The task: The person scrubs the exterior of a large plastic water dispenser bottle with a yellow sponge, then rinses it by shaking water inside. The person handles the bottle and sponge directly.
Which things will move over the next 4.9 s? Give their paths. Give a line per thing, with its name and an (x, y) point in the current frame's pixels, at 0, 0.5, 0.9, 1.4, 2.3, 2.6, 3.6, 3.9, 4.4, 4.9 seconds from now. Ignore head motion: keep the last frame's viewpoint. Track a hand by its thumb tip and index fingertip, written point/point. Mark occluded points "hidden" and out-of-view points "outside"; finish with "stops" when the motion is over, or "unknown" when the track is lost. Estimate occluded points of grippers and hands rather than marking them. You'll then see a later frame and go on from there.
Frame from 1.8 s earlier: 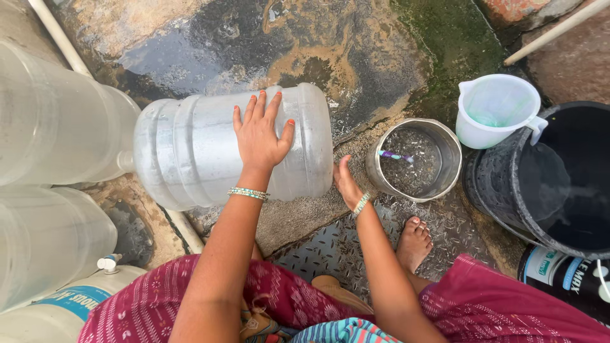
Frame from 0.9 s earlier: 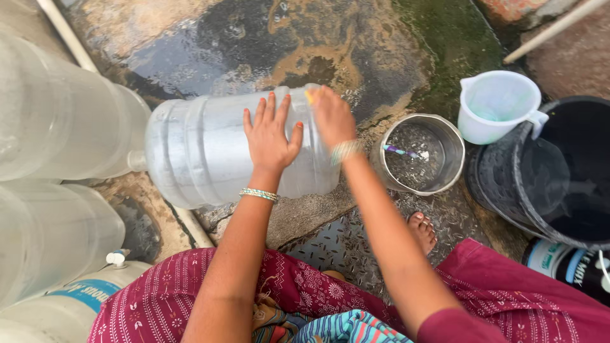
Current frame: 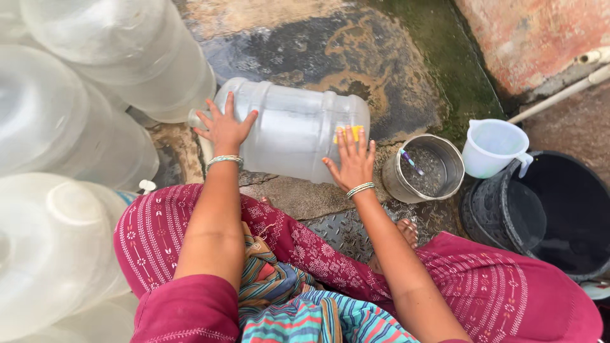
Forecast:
large clear plastic water bottle: (289, 130) (316, 141) (321, 136) (327, 136) (327, 129) (322, 125) (323, 139) stops
yellow sponge: (349, 134) (382, 110) (285, 127) (292, 139) (356, 131) (403, 120) (361, 120) (332, 131) (407, 126) (402, 113)
left hand: (258, 116)/(232, 95) (280, 148)/(261, 132) (270, 145)/(263, 130) (267, 146)/(265, 126) (264, 135)/(260, 117) (244, 138)/(242, 138) (265, 126)/(242, 136) (264, 124)/(243, 135) (250, 124)/(239, 127) (270, 135)/(246, 119)
right hand: (324, 160)/(340, 131) (363, 118)/(379, 102) (287, 144)/(287, 121) (280, 167)/(279, 139) (340, 149)/(359, 134) (390, 117)/(396, 116) (342, 137)/(365, 115) (304, 163)/(328, 131) (380, 136)/(409, 121) (378, 117)/(407, 112)

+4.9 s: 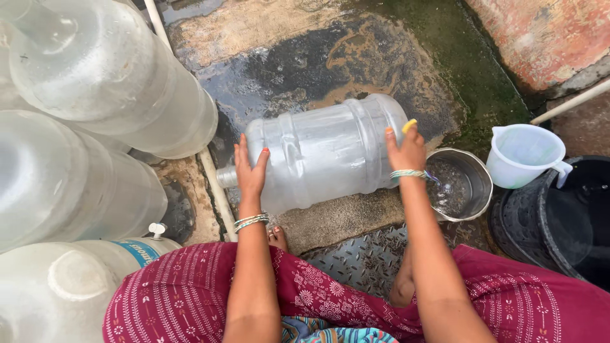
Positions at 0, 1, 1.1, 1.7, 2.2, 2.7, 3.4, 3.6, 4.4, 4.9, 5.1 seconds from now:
large clear plastic water bottle: (326, 153) (329, 140) (330, 138) (323, 142) (323, 147) (322, 146) (325, 138) (323, 136) (326, 154) stops
yellow sponge: (409, 126) (282, 173) (298, 170) (408, 122) (282, 149) (382, 131) (402, 127) (409, 132) (330, 137) (277, 156) (363, 139)
left hand: (267, 153)/(241, 135) (267, 135)/(245, 126) (267, 134)/(245, 125) (259, 149)/(237, 137) (264, 141)/(240, 133) (260, 135)/(239, 131) (249, 144)/(236, 137) (250, 161)/(239, 153) (259, 140)/(236, 143) stops
right hand: (382, 131)/(414, 124) (275, 212)/(279, 177) (292, 199)/(301, 166) (383, 124)/(406, 126) (268, 182)/(289, 145) (349, 151)/(383, 127) (376, 147)/(400, 129) (392, 132)/(404, 129) (328, 145)/(333, 142) (268, 185)/(271, 162) (339, 161)/(356, 139)

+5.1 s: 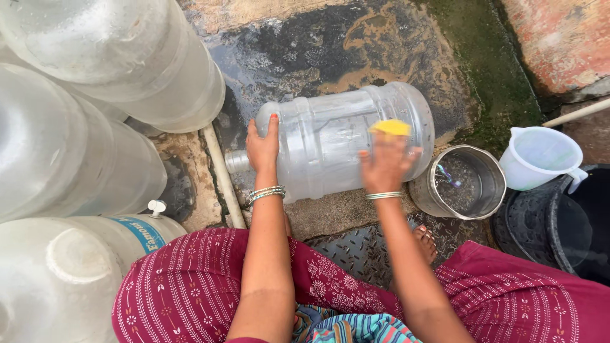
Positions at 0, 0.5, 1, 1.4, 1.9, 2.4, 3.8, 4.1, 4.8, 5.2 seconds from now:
large clear plastic water bottle: (343, 141) (345, 139) (344, 138) (344, 137) (340, 137) (339, 164) (449, 119) outside (456, 122) outside
yellow sponge: (391, 130) (326, 161) (321, 170) (368, 152) (381, 180) (394, 220) stops
left hand: (276, 116)/(250, 119) (278, 116)/(253, 118) (277, 114)/(251, 116) (278, 114)/(252, 116) (274, 115)/(250, 118) (231, 167)/(229, 181) (259, 49)/(231, 44) (202, 5)/outside (237, 62)/(233, 60) (189, 12)/(217, 11)
right hand: (361, 150)/(381, 129) (306, 195)/(313, 166) (306, 199)/(314, 173) (357, 159)/(359, 159) (376, 183)/(381, 183) (418, 123)/(441, 125) (607, 147)/(587, 149) outside outside outside

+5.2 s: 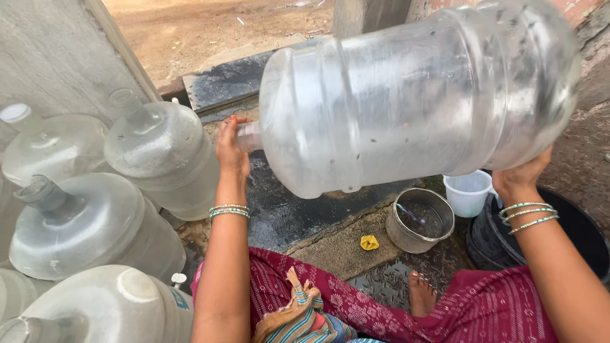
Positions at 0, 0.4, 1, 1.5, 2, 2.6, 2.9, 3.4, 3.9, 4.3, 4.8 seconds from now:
large clear plastic water bottle: (400, 105) (374, 205) (405, 117) (373, 201) (406, 107) (375, 191) (402, 96) (372, 159) (387, 117) (385, 129) (376, 171)
left hand: (231, 120)/(242, 119) (273, 167)/(269, 190) (254, 136)/(253, 137) (276, 158)/(263, 186) (254, 119)/(251, 116) (276, 160)/(262, 176) (248, 134)/(243, 123) (252, 143)/(257, 160) (250, 142)/(243, 127) (244, 136)/(243, 137) (260, 153)/(261, 163)
right hand: (554, 125)/(532, 99) (446, 171)/(450, 183) (538, 130)/(512, 111) (448, 172)/(443, 183) (529, 126)/(495, 114) (457, 166)/(455, 177) (546, 142)/(521, 117) (486, 143)/(455, 148) (514, 148)/(493, 130) (515, 138)/(484, 130) (461, 156)/(456, 155)

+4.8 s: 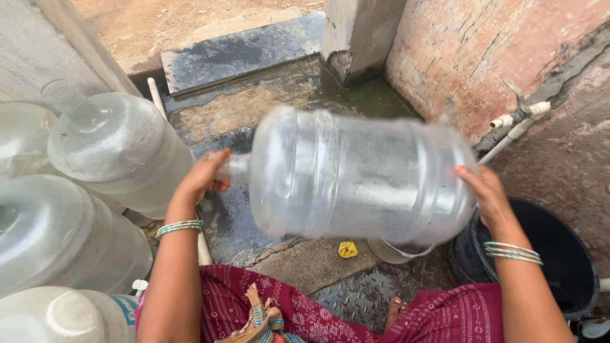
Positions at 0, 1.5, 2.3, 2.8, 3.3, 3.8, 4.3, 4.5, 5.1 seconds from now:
large clear plastic water bottle: (359, 178) (369, 134) (379, 87) (361, 175) (373, 99) (352, 154) (363, 124) (389, 124) (350, 211)
left hand: (226, 150)/(229, 159) (185, 133)/(191, 128) (180, 127)/(180, 116) (223, 144)/(228, 153) (179, 130)/(178, 116) (201, 133)/(208, 139) (184, 141)/(181, 124) (191, 131)/(193, 127) (235, 165)/(228, 189)
right hand: (459, 168)/(454, 163) (518, 159)/(485, 134) (586, 160)/(517, 128) (489, 154)/(460, 158) (540, 181)/(521, 134) (494, 157)/(461, 150) (504, 179)/(495, 143) (538, 166)/(515, 127) (445, 177)/(440, 189)

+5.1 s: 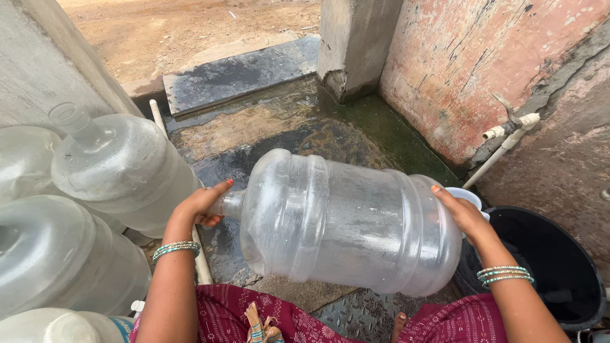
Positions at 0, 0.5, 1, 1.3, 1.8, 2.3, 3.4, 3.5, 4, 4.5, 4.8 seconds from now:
large clear plastic water bottle: (346, 223) (374, 142) (352, 219) (338, 190) (294, 182) (287, 143) (337, 140) (335, 154) (348, 204) (345, 134) (345, 146)
left hand: (232, 180)/(226, 203) (198, 146)/(205, 140) (234, 181)/(219, 215) (239, 175)/(234, 158) (314, 171)/(297, 152) (195, 116)/(166, 88) (192, 149)/(220, 152) (191, 147)/(221, 149) (230, 171)/(225, 205) (197, 153)/(213, 150) (195, 151)/(212, 152)
right hand: (438, 187)/(434, 199) (523, 178)/(501, 146) (448, 183)/(438, 195) (522, 179)/(512, 167) (403, 200)/(403, 192) (418, 186)/(417, 189) (489, 205)/(491, 160) (499, 191)/(491, 153) (444, 190)/(439, 198) (493, 198)/(490, 156) (502, 185)/(483, 158)

